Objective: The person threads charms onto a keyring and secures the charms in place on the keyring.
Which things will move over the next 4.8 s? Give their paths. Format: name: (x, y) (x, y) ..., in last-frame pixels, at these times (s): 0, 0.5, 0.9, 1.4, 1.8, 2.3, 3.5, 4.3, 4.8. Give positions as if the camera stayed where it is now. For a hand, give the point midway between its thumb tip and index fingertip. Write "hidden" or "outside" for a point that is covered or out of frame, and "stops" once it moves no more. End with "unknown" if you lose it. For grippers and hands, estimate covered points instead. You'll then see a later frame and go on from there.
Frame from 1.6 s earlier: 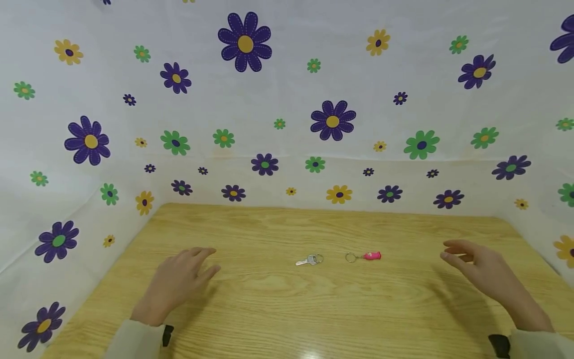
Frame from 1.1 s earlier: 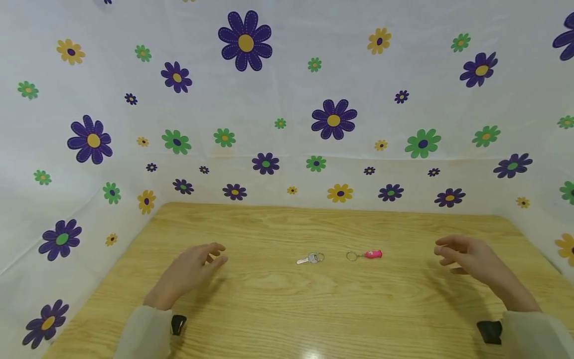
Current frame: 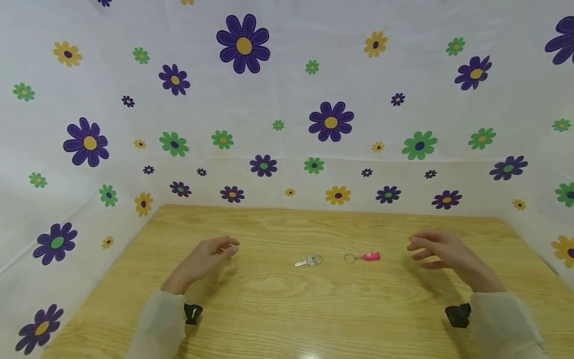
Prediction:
left hand: (242, 244) (252, 242) (259, 239) (266, 237) (273, 236) (281, 235) (297, 235) (303, 239) (308, 250)
right hand: (408, 237) (400, 237) (390, 235) (384, 236) (380, 235) (375, 235) (368, 234) (364, 242) (362, 249)

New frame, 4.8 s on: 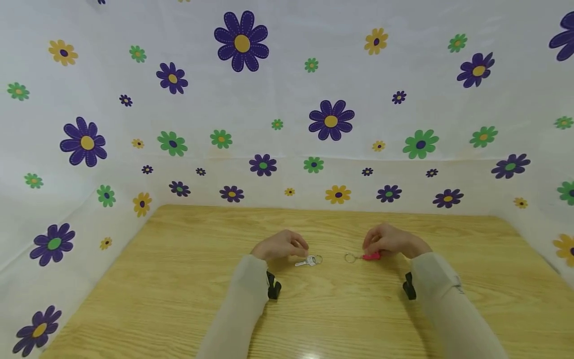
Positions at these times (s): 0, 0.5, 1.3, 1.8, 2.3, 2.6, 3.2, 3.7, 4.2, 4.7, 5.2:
left hand: (308, 250) (313, 256) (312, 258) (311, 250) (314, 249) (314, 249) (317, 252) (316, 252) (315, 254) (318, 252) (324, 252)

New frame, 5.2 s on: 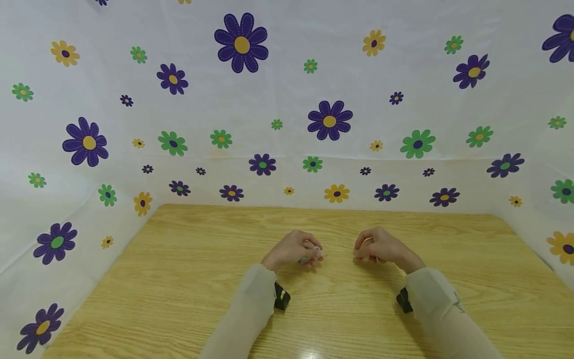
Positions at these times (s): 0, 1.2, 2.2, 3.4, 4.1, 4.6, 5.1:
pink charm with keyring: (369, 257) (355, 258) (352, 259) (351, 257) (349, 254) stops
right hand: (354, 250) (342, 250) (337, 251) (339, 252) (340, 249) (338, 248) (336, 244)

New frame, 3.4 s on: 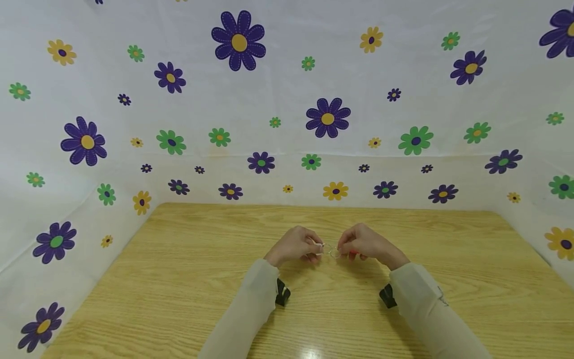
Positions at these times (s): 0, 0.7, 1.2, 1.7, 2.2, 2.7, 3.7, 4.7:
right hand: (338, 249) (339, 246) (336, 246) (335, 241) (333, 245) (335, 244) (334, 241) (333, 235)

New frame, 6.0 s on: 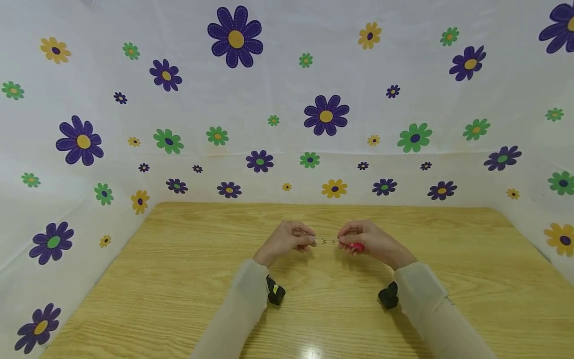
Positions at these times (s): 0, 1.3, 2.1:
silver key with small ring: (313, 241) (306, 237) (307, 231)
pink charm with keyring: (352, 245) (345, 239) (342, 228)
left hand: (315, 236) (305, 230) (304, 226)
right hand: (339, 237) (347, 235) (347, 223)

